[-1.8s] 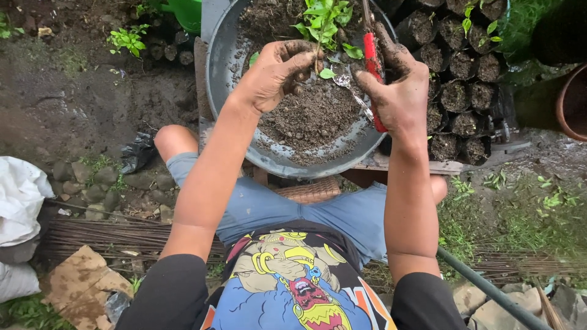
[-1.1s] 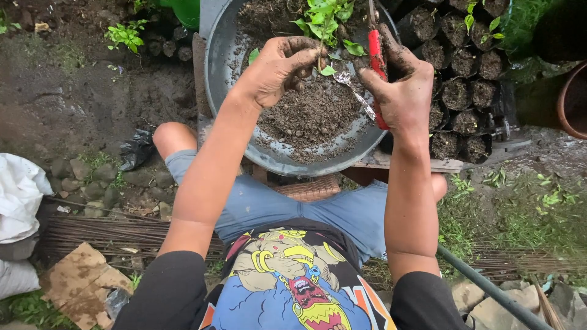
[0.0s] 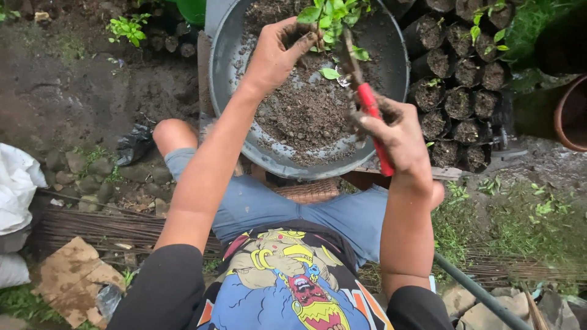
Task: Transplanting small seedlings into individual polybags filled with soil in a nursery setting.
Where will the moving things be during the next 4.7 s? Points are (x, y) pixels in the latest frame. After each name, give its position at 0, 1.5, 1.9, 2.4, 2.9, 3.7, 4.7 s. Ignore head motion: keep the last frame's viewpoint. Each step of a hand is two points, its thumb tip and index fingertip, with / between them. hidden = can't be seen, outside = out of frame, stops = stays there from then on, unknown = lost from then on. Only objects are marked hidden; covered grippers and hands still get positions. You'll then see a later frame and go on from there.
red-handled pruning shears: (365, 93) (340, 74) (355, 87) (317, 122) (362, 94) (360, 76) (339, 69)
small thin-stemmed seedling: (319, 27) (315, 25) (295, 23) (254, 45) (256, 65) (261, 65) (296, 97)
left hand: (318, 39)/(322, 34) (313, 42)/(312, 13) (296, 29)/(300, 22) (264, 66)/(267, 62) (261, 82)/(268, 80) (264, 87)/(270, 85) (294, 105)/(297, 96)
right hand: (356, 119)/(351, 102) (332, 96)/(342, 69) (351, 103)/(360, 102) (315, 143)/(336, 114) (355, 121)/(380, 95) (352, 95)/(372, 66) (300, 101)/(304, 97)

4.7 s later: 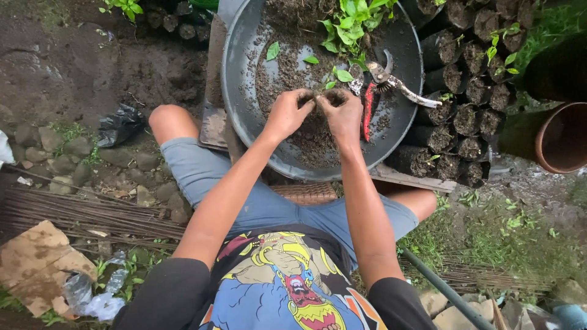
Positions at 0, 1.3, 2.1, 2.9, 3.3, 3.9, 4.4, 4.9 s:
small thin-stemmed seedling: (317, 96) (350, 113) stops
left hand: (309, 103)/(312, 94) (283, 111)/(285, 99) (284, 109)/(284, 99) (283, 110)/(285, 101) (282, 109)/(283, 103) (275, 106)/(280, 97) stops
right hand: (315, 101)/(319, 96) (348, 78)/(355, 66) (323, 72)/(325, 65) outside outside (312, 112)/(323, 100) (330, 78)/(328, 71) (339, 52)/(334, 46)

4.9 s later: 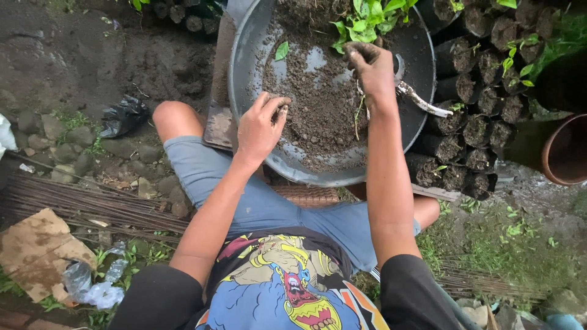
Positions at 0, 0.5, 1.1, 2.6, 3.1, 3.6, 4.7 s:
small black polybag: hidden hidden hidden hidden outside outside (351, 115)
left hand: (283, 110)/(285, 101) (284, 110)/(286, 100) (285, 111)/(287, 99) (288, 114)/(291, 104) outside outside (363, 97)/(357, 96)
right hand: (350, 55)/(346, 49) (343, 14)/(334, 9) outside unknown

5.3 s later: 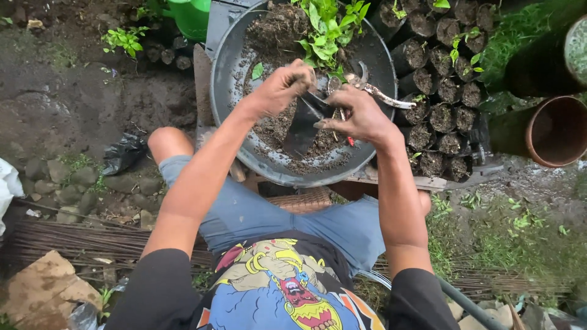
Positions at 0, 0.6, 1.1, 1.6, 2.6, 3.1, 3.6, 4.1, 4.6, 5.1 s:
small black polybag: (305, 121) (307, 115) (306, 111) (278, 103) (287, 111) (296, 110) (301, 105) (298, 91) (279, 93) (254, 84)
left hand: (312, 83)/(305, 96) (317, 122)/(316, 108) (310, 96)/(299, 101) (277, 104)/(273, 98) (282, 117)/(275, 112) (294, 125)/(290, 114) (280, 111)/(280, 110) (279, 93)/(290, 87) (266, 90)/(272, 94) (244, 92)/(249, 97)
right hand: (320, 128)/(324, 110) (321, 106)/(327, 102) (321, 102)/(316, 84) (330, 142)/(343, 141) (298, 123)/(302, 115) (309, 120)/(310, 122) (312, 117)/(318, 123) (301, 102)/(302, 93) (294, 102)/(279, 74) (306, 123)/(313, 110)

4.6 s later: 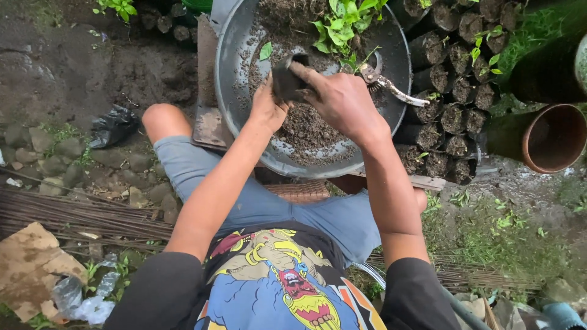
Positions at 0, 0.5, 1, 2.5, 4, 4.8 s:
small black polybag: (289, 79) (261, 65) (259, 66) (274, 73) (305, 88) (301, 83)
left hand: (274, 73)/(280, 78) (250, 73)/(255, 79) (253, 73)/(257, 80) (270, 79)/(274, 82) (293, 77)/(306, 78) (285, 73)/(300, 79)
right hand: (307, 90)/(294, 59) (312, 112)/(321, 98) (314, 114)/(320, 103) (288, 133)/(305, 107) (343, 54)/(351, 55) (341, 69)/(338, 65)

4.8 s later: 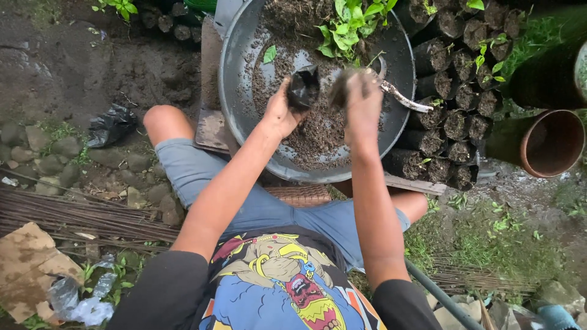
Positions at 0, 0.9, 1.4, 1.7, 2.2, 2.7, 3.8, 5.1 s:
small black polybag: (304, 88) (310, 92) (310, 87) (313, 90) (306, 83) (274, 65) (313, 81) (322, 82)
left hand: (288, 77)/(303, 83) (299, 77)/(305, 77) (301, 79)/(308, 80) (298, 78)/(308, 81) (298, 79)/(308, 82) (269, 64)/(282, 59) (295, 74)/(291, 78) (305, 73)/(305, 75)
right hand: (345, 76)/(342, 72) (328, 87)/(331, 87) (317, 105)/(313, 77) (323, 105)/(326, 81) (317, 111)/(321, 107) (280, 133)/(280, 110) (389, 64)/(372, 75) (380, 33)/(356, 43)

